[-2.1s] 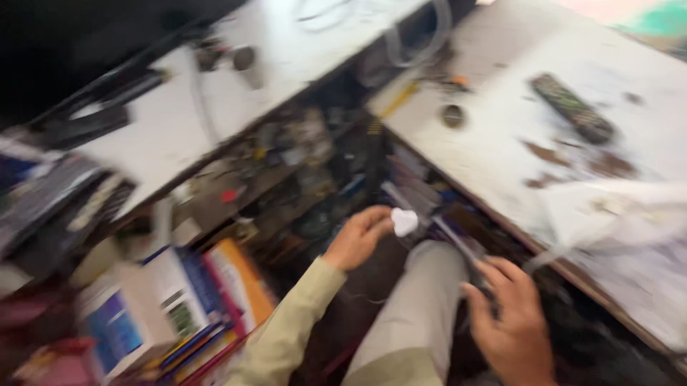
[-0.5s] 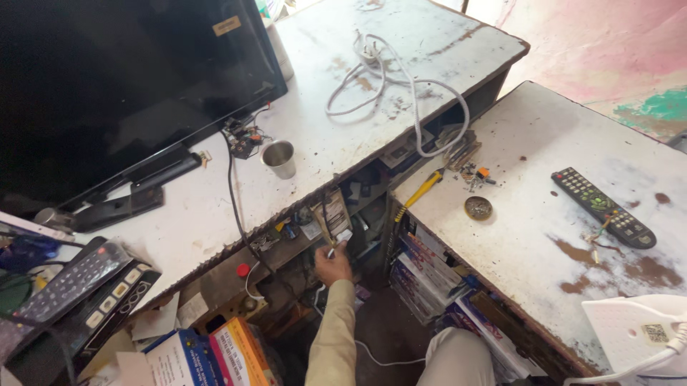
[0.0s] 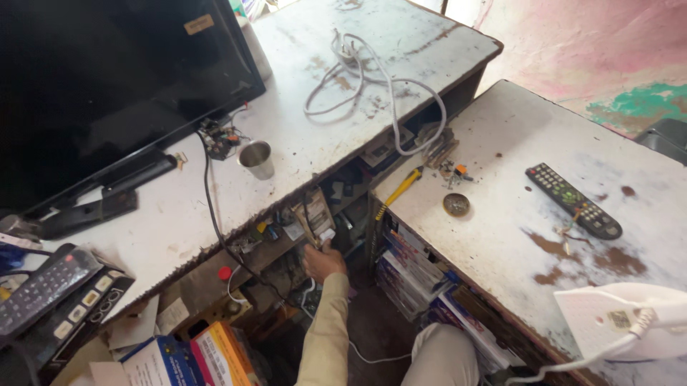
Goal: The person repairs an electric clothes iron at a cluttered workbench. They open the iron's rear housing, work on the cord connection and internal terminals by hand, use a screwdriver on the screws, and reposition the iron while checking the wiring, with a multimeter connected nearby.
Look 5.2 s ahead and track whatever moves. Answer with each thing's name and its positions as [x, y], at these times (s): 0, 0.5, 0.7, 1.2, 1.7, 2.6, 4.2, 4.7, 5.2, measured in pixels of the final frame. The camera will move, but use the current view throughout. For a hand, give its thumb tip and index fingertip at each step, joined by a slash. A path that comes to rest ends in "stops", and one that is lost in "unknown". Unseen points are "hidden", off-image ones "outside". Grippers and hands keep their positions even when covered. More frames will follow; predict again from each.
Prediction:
white electric clothes iron: [630, 321] [630, 321] [630, 321] [630, 321] [630, 321] [630, 321] [674, 349] [648, 341] [645, 340]
left hand: [325, 224]/[306, 235] [325, 238]/[285, 251] [332, 255]/[295, 266] [501, 313]/[497, 297] [617, 262]/[588, 259] [639, 369]/[660, 365] [322, 212]/[327, 217] [311, 204]/[323, 202] [311, 210]/[320, 202]

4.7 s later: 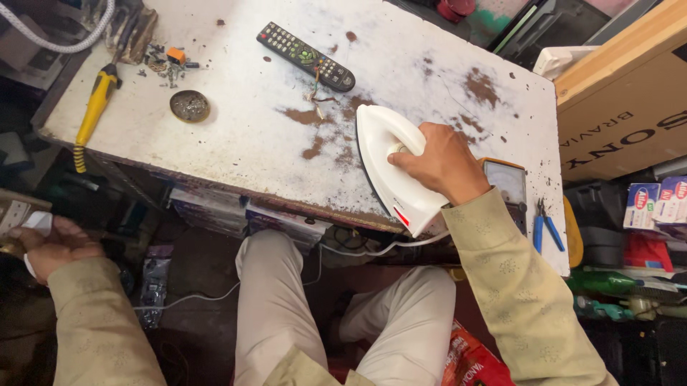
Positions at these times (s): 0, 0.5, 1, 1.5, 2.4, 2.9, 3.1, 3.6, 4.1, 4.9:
white electric clothes iron: [397, 167] [396, 168] [396, 165] [396, 169] [422, 178] [428, 182] [426, 181] [419, 193] [403, 186] [407, 141]
white power plug with cord: [38, 224] [37, 226] [195, 267] [226, 304] hidden hidden hidden hidden hidden hidden
left hand: outside outside [221, 256]/[208, 245] [219, 271]/[216, 262] [387, 133]/[416, 36] [437, 132]/[430, 97] [385, 118]/[390, 81] [472, 138]/[489, 92] [411, 90]/[449, 27] [263, 207]/[283, 216]
right hand: [394, 159]/[414, 147] [394, 158]/[412, 145] [392, 162]/[411, 144] [388, 150]/[406, 143] [439, 184]/[431, 183] [442, 188]/[429, 180] [444, 191]/[433, 177] [430, 199]/[417, 195] [422, 202]/[407, 196] [419, 156]/[418, 150]

